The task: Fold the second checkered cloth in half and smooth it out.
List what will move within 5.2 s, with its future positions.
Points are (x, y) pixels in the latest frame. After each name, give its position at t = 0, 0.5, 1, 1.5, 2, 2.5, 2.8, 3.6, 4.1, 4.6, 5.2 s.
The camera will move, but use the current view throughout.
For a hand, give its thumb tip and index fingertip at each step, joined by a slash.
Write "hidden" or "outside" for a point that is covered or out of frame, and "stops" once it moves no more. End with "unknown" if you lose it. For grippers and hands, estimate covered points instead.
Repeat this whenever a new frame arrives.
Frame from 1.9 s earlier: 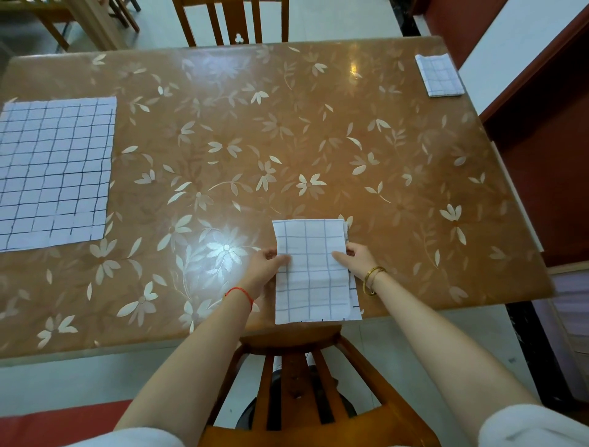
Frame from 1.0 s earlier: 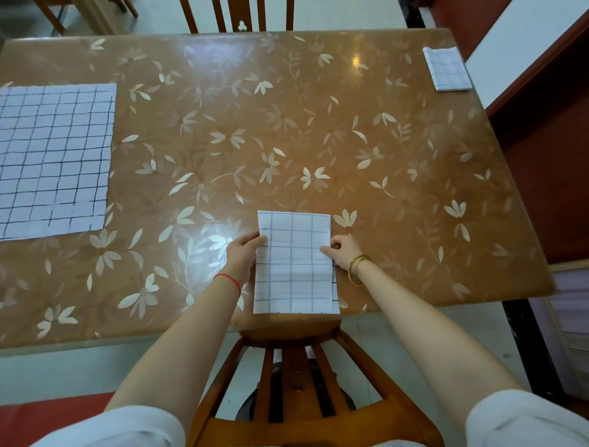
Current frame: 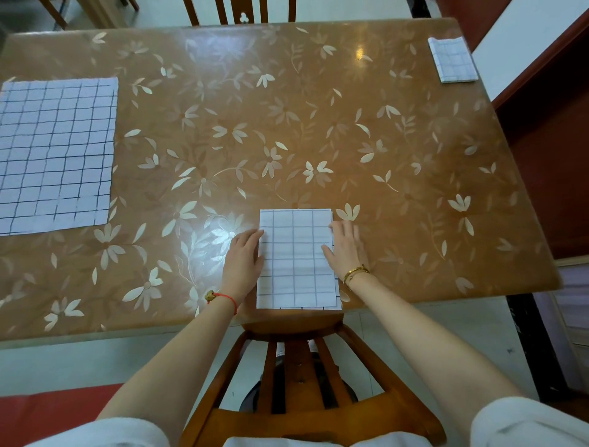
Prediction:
folded white checkered cloth: (297, 258) (296, 259) (296, 259) (296, 258) (297, 259) (296, 259) (297, 259) (299, 259) (297, 258) (297, 257) (297, 271)
left hand: (260, 253)/(261, 231) (274, 260)/(272, 217) (274, 262)/(273, 218) (261, 243)/(273, 217) (261, 256)/(262, 228) (256, 308)/(263, 299) (258, 302)/(261, 300) (263, 250)/(265, 253) (266, 257)/(257, 248) (260, 253)/(261, 251) (250, 258)/(258, 249)
right hand: (325, 245)/(331, 229) (296, 241)/(299, 212) (284, 230)/(285, 209) (308, 227)/(304, 205) (290, 231)/(278, 211) (288, 232)/(278, 213) (290, 233)/(285, 212) (330, 251)/(335, 253) (324, 251)/(332, 249) (332, 248)/(333, 246) (333, 241)/(327, 248)

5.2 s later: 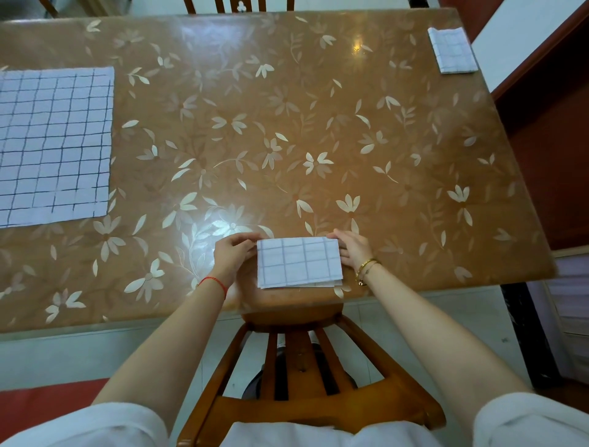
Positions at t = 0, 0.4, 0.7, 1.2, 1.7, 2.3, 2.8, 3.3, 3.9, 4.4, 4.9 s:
left hand: (252, 248)/(259, 240) (259, 254)/(255, 232) (255, 251)/(254, 230) (251, 257)/(257, 243) (260, 265)/(258, 245) (263, 268)/(256, 245) (260, 276)/(255, 250) (257, 297)/(258, 283) (249, 297)/(257, 287) (254, 290)/(262, 282) (260, 257)/(255, 237)
right hand: (334, 232)/(328, 239) (327, 247)/(332, 236) (322, 251)/(332, 231) (300, 257)/(294, 236) (281, 260)/(280, 236) (318, 253)/(320, 231) (289, 255)/(281, 234) (279, 257)/(271, 238) (281, 299)/(276, 270) (328, 304)/(334, 278) (330, 251)/(333, 235)

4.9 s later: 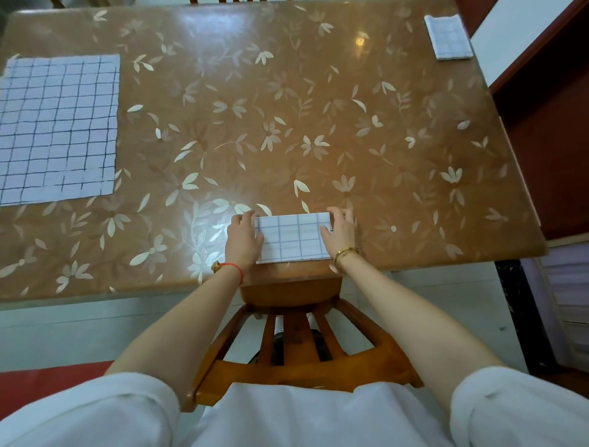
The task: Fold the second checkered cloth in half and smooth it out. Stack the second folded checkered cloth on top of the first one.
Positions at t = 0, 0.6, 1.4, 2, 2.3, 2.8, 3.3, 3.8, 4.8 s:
folded white checkered cloth: (294, 237) (295, 240) (300, 259) (367, 308) (406, 412) outside outside outside outside
left hand: (258, 233)/(254, 214) (258, 229)/(261, 219) (264, 237)/(268, 242) (323, 302)/(322, 281) (360, 379)/(363, 360) outside outside outside outside
right hand: (325, 227)/(328, 213) (327, 219)/(327, 217) (331, 236)/(332, 250) (419, 308)/(406, 312) (469, 437)/(457, 436) outside outside outside outside

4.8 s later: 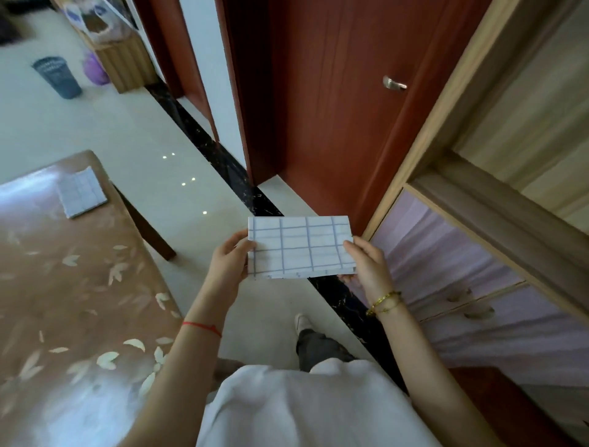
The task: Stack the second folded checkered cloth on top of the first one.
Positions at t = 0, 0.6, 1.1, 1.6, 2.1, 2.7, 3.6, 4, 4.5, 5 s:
folded white checkered cloth: (301, 246) (250, 178) (185, 139) (118, 139) (61, 155) (23, 196) (55, 226) (55, 225) (44, 214) (42, 216)
left hand: (254, 246)/(262, 233) (214, 175)/(208, 167) (148, 134)/(143, 129) (81, 132)/(75, 126) (43, 152)/(17, 152) (18, 183)/outside (43, 220)/(31, 229) (44, 218)/(33, 227) (27, 209)/(22, 217) outside
right hand: (343, 245)/(337, 254) (280, 148)/(283, 160) (204, 105)/(209, 114) (127, 96)/(129, 100) (52, 106)/(51, 105) (18, 148)/(18, 154) (38, 186)/(38, 189) (41, 187)/(41, 186) (34, 174)/(39, 177) (16, 115)/(17, 124)

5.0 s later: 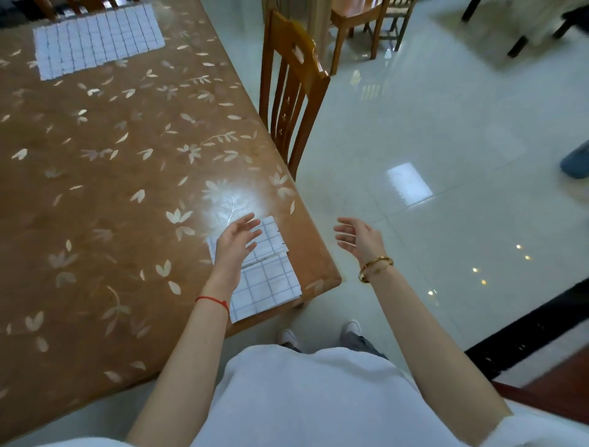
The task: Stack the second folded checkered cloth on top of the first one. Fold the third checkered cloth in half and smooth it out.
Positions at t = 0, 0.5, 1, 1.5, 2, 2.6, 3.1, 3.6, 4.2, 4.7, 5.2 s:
left hand: (253, 232)/(255, 217) (382, 210)/(389, 195) (453, 175)/(455, 163) (449, 93)/(454, 81) (424, 33)/(430, 23) outside outside outside outside outside outside
right hand: (350, 222)/(338, 223) (496, 219)/(478, 216) (566, 192)/(545, 190) (536, 106)/(519, 106) (494, 43)/(482, 42) outside outside outside outside outside outside

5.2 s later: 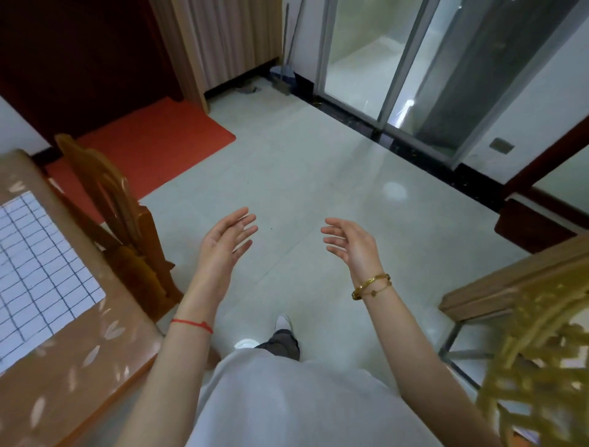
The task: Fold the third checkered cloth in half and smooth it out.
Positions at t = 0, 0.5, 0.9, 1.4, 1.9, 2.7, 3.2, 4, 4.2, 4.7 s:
left hand: (240, 223)/(247, 210) (198, 136)/(203, 128) (154, 108)/(157, 100) (102, 88)/(96, 85) (63, 121)/(49, 120) outside outside outside (23, 289)/(19, 303) (70, 295)/(66, 315)
right hand: (339, 224)/(326, 222) (279, 123)/(269, 125) (223, 85)/(214, 88) (146, 61)/(141, 67) (93, 79)/(90, 86) outside outside outside outside outside

